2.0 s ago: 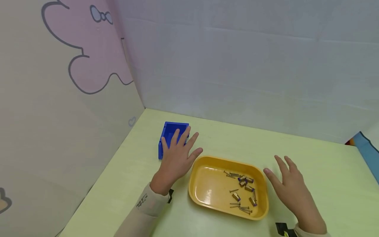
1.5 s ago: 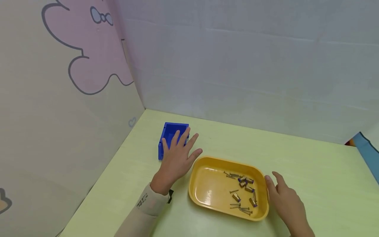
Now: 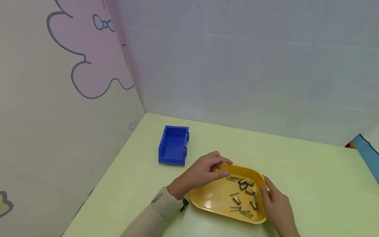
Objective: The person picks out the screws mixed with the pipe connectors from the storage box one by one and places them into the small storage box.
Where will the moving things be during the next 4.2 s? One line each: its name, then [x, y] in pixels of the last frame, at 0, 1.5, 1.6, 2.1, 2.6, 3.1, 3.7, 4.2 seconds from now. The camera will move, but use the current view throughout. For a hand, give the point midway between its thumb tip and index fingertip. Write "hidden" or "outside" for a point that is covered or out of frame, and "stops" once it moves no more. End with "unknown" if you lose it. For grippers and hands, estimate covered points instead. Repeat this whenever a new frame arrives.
thin metal screw: [235, 207] [235, 207] [235, 207] [235, 207] hidden hidden [233, 193] hidden
left hand: [230, 169] [237, 212] [238, 213] [237, 212] [231, 211] [232, 207] [234, 195] [219, 169]

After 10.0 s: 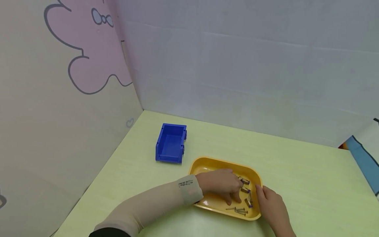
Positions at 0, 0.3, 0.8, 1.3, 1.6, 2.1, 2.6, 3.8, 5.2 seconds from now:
thin metal screw: [231, 209] [231, 209] [231, 209] [232, 206] [233, 206] [234, 206] [238, 200] [235, 160] hidden
left hand: [235, 205] [235, 204] [235, 210] [235, 207] [232, 206] [234, 205] [238, 198] [232, 158] [173, 138]

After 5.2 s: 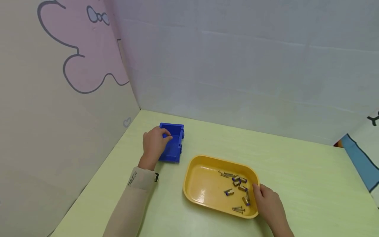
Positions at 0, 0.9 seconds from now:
left hand: [170, 137] [180, 135]

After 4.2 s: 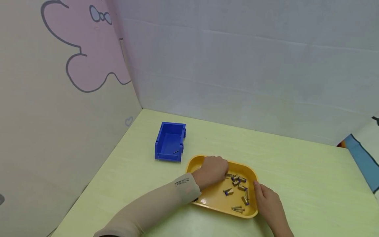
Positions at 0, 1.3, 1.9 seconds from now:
thin metal screw: hidden [227, 171] [225, 159]
left hand: [221, 174] [221, 170] [221, 161]

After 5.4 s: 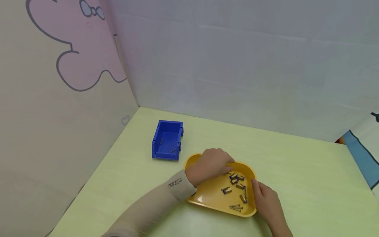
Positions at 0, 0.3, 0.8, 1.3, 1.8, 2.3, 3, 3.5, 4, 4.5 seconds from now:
thin metal screw: hidden hidden [227, 172] hidden hidden hidden hidden [227, 167] [224, 155] [209, 141]
left hand: [232, 168] [234, 170] [228, 173] [224, 177] [222, 172] [222, 171] [225, 174] [223, 168] [221, 156] [207, 141]

